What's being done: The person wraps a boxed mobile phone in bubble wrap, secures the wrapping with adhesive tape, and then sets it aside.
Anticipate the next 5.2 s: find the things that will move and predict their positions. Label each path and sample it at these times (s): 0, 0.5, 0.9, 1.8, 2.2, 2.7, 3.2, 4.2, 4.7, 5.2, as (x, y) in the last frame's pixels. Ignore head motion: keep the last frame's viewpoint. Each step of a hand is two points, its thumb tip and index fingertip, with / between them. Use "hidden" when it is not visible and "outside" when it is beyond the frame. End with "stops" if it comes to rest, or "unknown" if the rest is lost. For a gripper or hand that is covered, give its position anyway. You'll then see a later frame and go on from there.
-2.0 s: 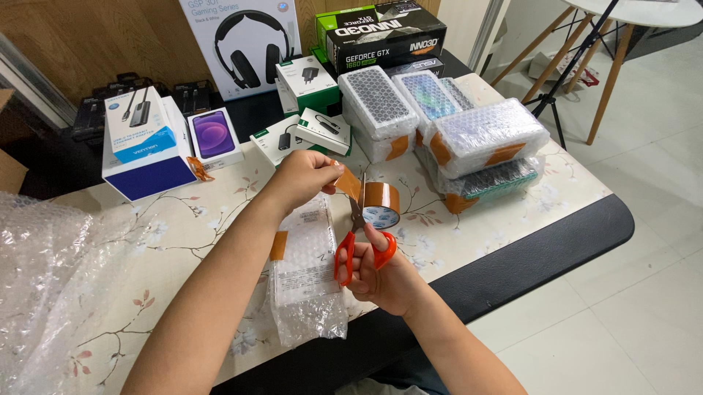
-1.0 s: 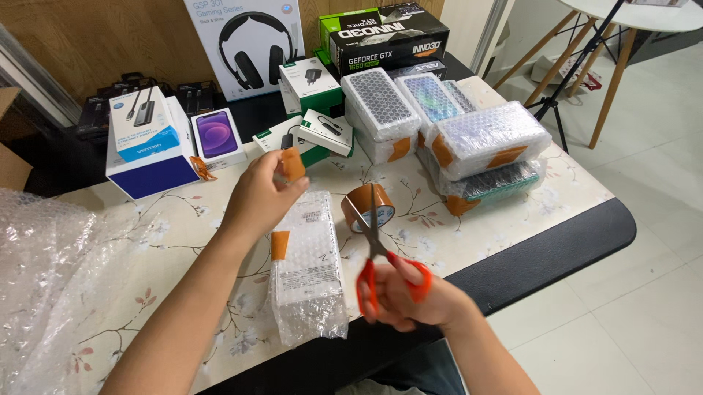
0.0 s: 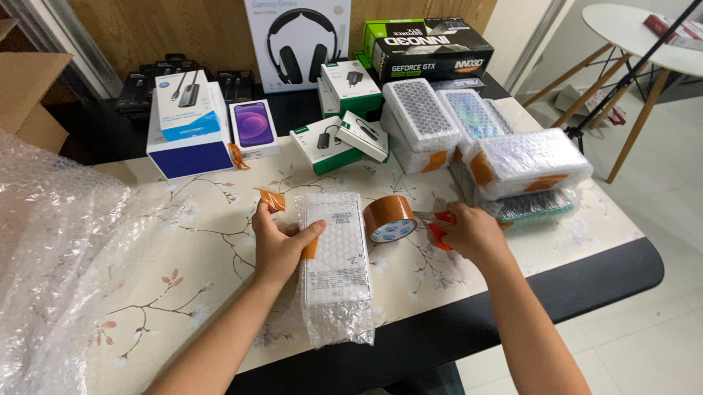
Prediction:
bubble-wrapped white phone box: (335, 257) (313, 246) (308, 243) (312, 246) (305, 251) (305, 247) (304, 254) (305, 252) (302, 254) (296, 254)
orange-handled scissors: (439, 225) (415, 235) (403, 226) stops
roll of brown tape: (389, 218) (389, 218) (379, 230) (387, 195) stops
cut piece of brown tape: (272, 200) (233, 187) (222, 182) (223, 189) (211, 147) (259, 143) (267, 151) (256, 141) (259, 140) (247, 144)
left hand: (325, 227)/(274, 203) (301, 218)/(236, 191) (306, 239)/(236, 188) (312, 246)/(229, 195) (273, 206)/(214, 145) (272, 202)/(269, 140) (288, 211)/(276, 150) (289, 206)/(248, 144) (295, 214)/(258, 146) (275, 202)/(234, 140)
right hand: (446, 238)/(454, 221) (433, 256)/(449, 221) (387, 243)/(385, 205) (362, 172)/(363, 145) (301, 202)/(291, 165) (303, 199)/(296, 163) (297, 204)/(297, 169) (298, 199)/(298, 164) (308, 191)/(306, 186) (291, 212)/(287, 196)

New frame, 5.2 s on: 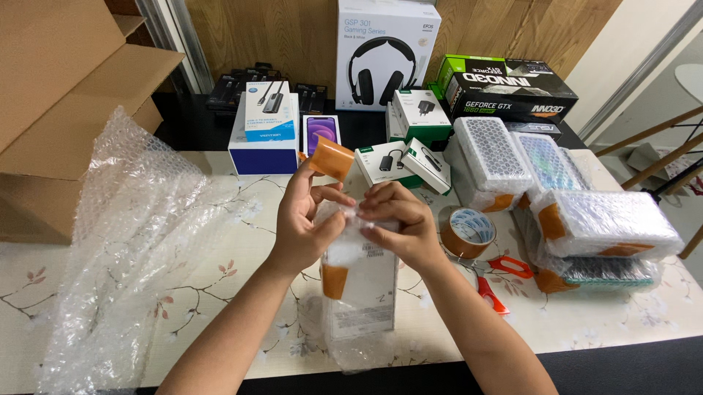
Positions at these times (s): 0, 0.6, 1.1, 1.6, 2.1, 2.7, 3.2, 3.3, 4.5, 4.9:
bubble-wrapped white phone box: (360, 274) (360, 277) (364, 272) (373, 278) (367, 289) (374, 303) (375, 299) (376, 300) (383, 304) (387, 305)
cut piece of brown tape: (332, 159) (337, 168) (380, 178) (417, 224) (401, 250) (451, 246) (434, 302) (404, 319) (394, 324) (404, 340)
left hand: (346, 218)/(321, 153) (363, 228)/(335, 170) (367, 233)/(370, 195) (383, 250)/(381, 217) (382, 253)/(346, 201) (385, 335)/(350, 330) (378, 305)/(378, 274) (384, 315)/(382, 287) (387, 324)/(388, 292) (392, 329)/(397, 311)
right hand: (360, 231)/(359, 215) (366, 216)/(362, 212) (404, 190)/(381, 188) (413, 238)/(418, 227) (413, 240)/(411, 245) (390, 294)/(456, 249) (465, 319)/(448, 301) (424, 313)/(416, 318) (384, 311)/(408, 339) (394, 311)/(419, 349)

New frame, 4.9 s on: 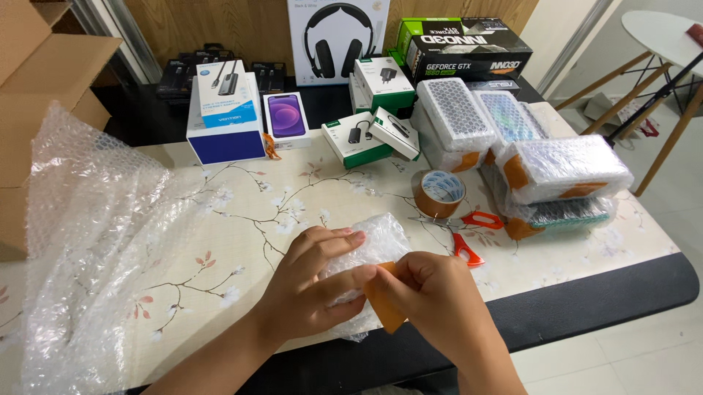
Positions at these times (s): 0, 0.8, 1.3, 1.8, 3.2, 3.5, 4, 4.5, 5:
bubble-wrapped white phone box: (365, 266) (364, 263) (363, 260) (363, 256) (362, 258) (361, 260) (342, 259) (346, 217) (366, 222)
cut piece of brown tape: (386, 296) (385, 286) (372, 283) (371, 266) (370, 267) (369, 272) (337, 231) hidden hidden
left hand: (373, 288)/(374, 268) (370, 290)/(358, 271) (361, 285)/(355, 265) (370, 280)/(354, 262) (361, 283)/(352, 267) (358, 280)/(354, 267) (324, 227)/(316, 211) (273, 183)/(312, 199) (340, 240)/(321, 186)
right hand: (373, 272)/(400, 303) (415, 277)/(410, 291) (387, 290)/(387, 300) (379, 280)/(394, 292) (380, 258)/(388, 215) (400, 250)/(383, 214) (349, 294)/(353, 208) (370, 266)/(389, 191) (373, 212)/(381, 176)

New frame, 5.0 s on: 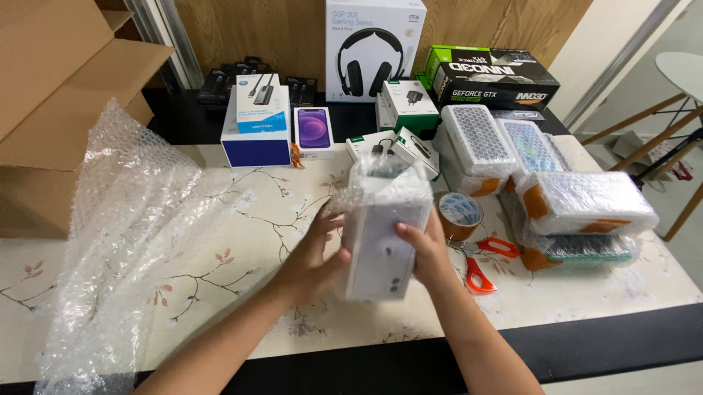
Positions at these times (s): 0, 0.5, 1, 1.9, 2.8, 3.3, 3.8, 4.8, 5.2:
bubble-wrapped white phone box: (382, 236) (371, 248) (384, 238) (383, 249) (375, 251) (380, 249) (374, 250) (390, 247) (382, 254)
left hand: (357, 250)/(342, 197) (284, 162)/(301, 157) (372, 259)/(343, 211) (374, 260)/(353, 190) (377, 242)/(381, 218) (378, 232)/(387, 211) (382, 262)/(372, 227) (363, 241)/(373, 232) (375, 249)/(355, 190)
right hand: (390, 227)/(401, 194) (380, 274)/(395, 202) (386, 267)/(433, 212) (401, 253)/(417, 227) (396, 254)/(400, 258) (393, 245)/(401, 196) (385, 235)/(392, 221) (452, 271)/(418, 241) (408, 241)/(433, 214)

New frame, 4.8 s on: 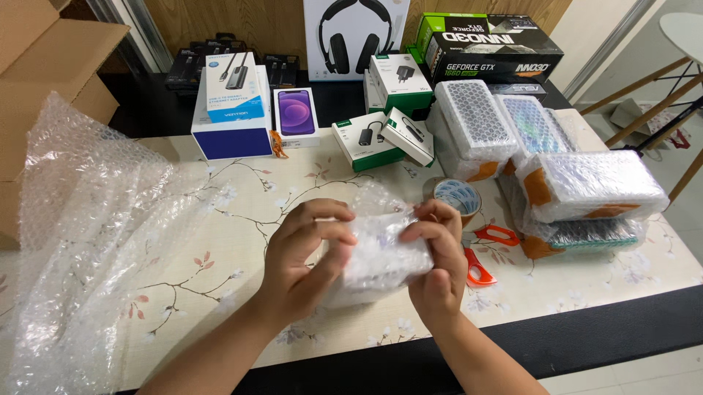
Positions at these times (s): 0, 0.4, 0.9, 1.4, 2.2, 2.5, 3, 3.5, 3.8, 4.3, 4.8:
bubble-wrapped white phone box: (376, 255) (366, 262) (361, 259) (355, 254) (356, 250) (353, 250) (367, 217) (338, 216) (327, 224) (327, 219) (308, 200)
left hand: (344, 251)/(356, 239) (359, 256)/(335, 188) (354, 252)/(338, 183) (344, 238)/(333, 180) (352, 289)/(344, 234) (353, 255)/(342, 223) (349, 279)/(306, 183) (348, 269)/(273, 191) (311, 257)/(272, 190) (369, 283)/(351, 230) (341, 254)/(331, 211)
right hand: (446, 282)/(408, 243) (395, 246)/(423, 216) (348, 314)/(354, 283) (345, 289)/(353, 261) (375, 246)/(374, 215) (369, 233)/(363, 217) (428, 178)/(424, 188) (401, 205)/(391, 213) (376, 238)/(382, 236) (359, 258)/(365, 253) (443, 224)/(447, 209)

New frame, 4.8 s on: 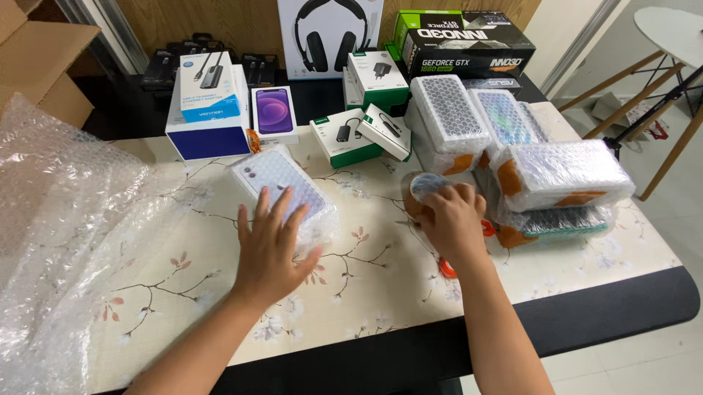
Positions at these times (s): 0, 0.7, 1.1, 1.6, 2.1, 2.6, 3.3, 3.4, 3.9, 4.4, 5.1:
roll of brown tape: (426, 194) (372, 220) (356, 211) (358, 197) (354, 220) (339, 209) (343, 220) (344, 222) (344, 231) stops
left hand: (318, 249)/(306, 206) (353, 253)/(357, 238) (348, 246)/(350, 237) (348, 242)/(355, 235) (335, 242)/(328, 212) (344, 239)/(349, 244) (365, 261)/(357, 249) (366, 265)/(358, 254) (364, 280)/(349, 270) (369, 289)/(353, 277) (366, 289)/(355, 277)
right hand: (419, 216)/(423, 201) (394, 224)/(385, 230) (393, 236)/(397, 212) (378, 232)/(384, 230) (371, 254)/(373, 240) (372, 241)/(381, 219) (369, 247)/(368, 234) (368, 251)/(364, 227) (367, 268)/(359, 267) (370, 275)/(365, 277) (370, 276)/(365, 278)

